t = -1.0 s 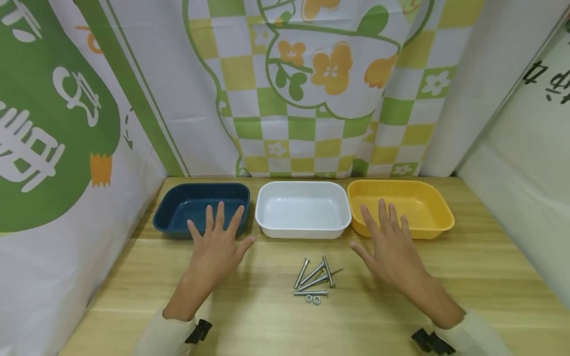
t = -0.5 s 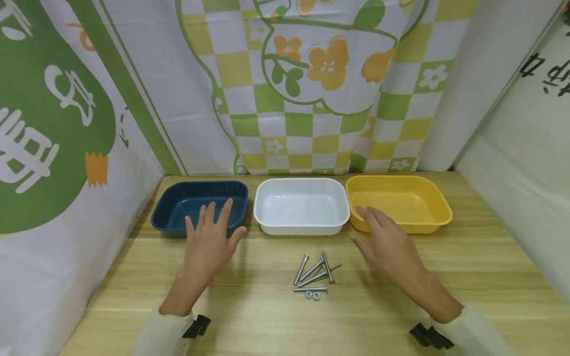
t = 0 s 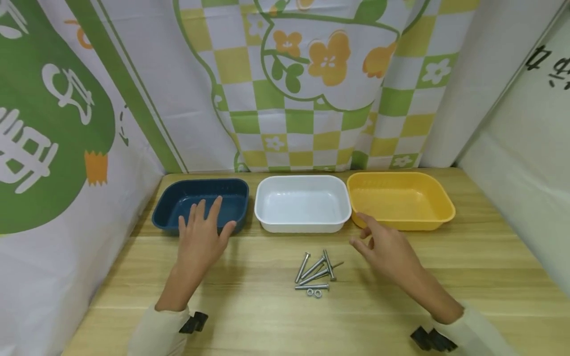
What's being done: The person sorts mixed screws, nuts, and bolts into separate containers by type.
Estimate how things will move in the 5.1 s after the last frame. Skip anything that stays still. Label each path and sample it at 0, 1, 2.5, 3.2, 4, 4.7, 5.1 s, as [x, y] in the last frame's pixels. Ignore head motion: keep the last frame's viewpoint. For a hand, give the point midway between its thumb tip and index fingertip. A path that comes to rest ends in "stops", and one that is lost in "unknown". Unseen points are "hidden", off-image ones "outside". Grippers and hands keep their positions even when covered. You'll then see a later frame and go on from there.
left hand: [232, 210] [201, 206] [165, 207] stops
right hand: [356, 226] [345, 246] [333, 263] [332, 264] [332, 263] [336, 270] [336, 269]

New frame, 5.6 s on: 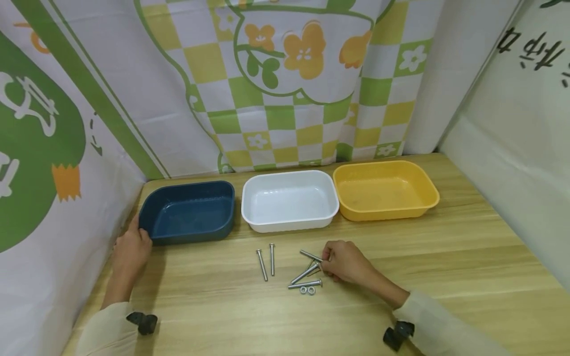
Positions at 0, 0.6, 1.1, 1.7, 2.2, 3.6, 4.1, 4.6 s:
long silver bolt: [312, 256] [310, 250] [288, 236] [258, 224] [240, 215] [207, 224] [184, 223] [160, 222]
right hand: [327, 263] [326, 254] [306, 240] [277, 226] [259, 217] [224, 222] [223, 221] [230, 220]

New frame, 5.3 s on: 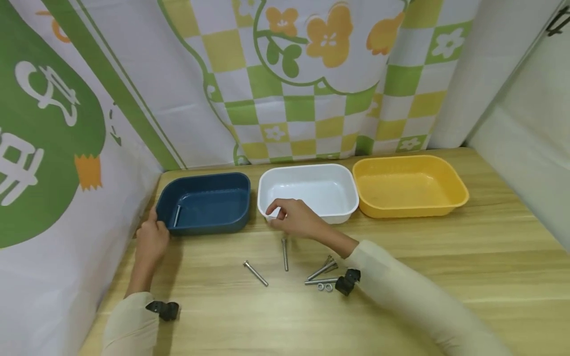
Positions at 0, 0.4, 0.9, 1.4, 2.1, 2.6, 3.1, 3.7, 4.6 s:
right hand: [272, 218] [283, 224] [295, 232] [311, 237] [330, 241] [334, 252] [331, 260] [329, 266] [324, 270]

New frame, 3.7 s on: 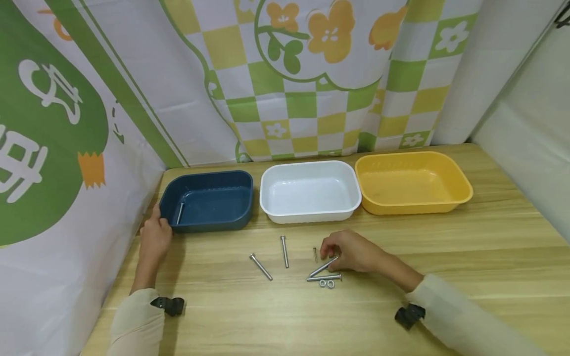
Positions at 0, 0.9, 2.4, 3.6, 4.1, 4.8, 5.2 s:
long silver bolt: [323, 267] [319, 269] [273, 229] [232, 210] [229, 217] [184, 211] [184, 211]
right hand: [331, 263] [326, 267] [280, 229] [239, 209] [232, 211] [244, 204] [267, 205]

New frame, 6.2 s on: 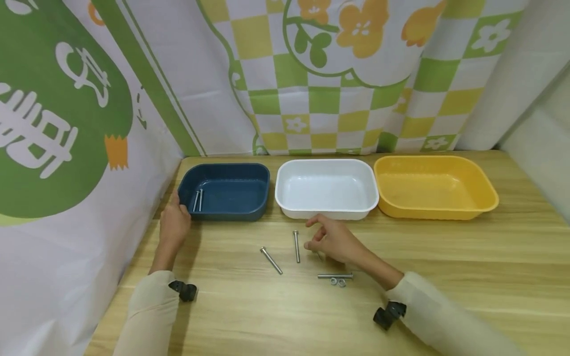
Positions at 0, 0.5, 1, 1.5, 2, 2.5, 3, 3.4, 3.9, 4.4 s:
long silver bolt: [297, 247] [297, 247] [297, 246] [295, 244] [291, 244] [277, 239] [264, 228] [255, 213] [251, 201] [247, 195]
right hand: [309, 234] [299, 240] [296, 241] [297, 242] [292, 239] [278, 235] [265, 224] [255, 211] [250, 196] [249, 190]

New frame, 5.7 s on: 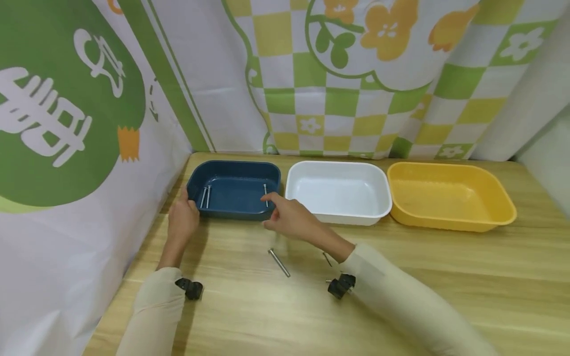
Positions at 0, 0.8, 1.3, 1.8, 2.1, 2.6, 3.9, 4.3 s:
long silver bolt: [279, 262] [279, 262] [278, 260] [276, 258] [275, 255] [273, 258] [261, 198] [261, 194]
right hand: [266, 212] [287, 246] [282, 255] [280, 256] [280, 253] [276, 256] [263, 196] [264, 190]

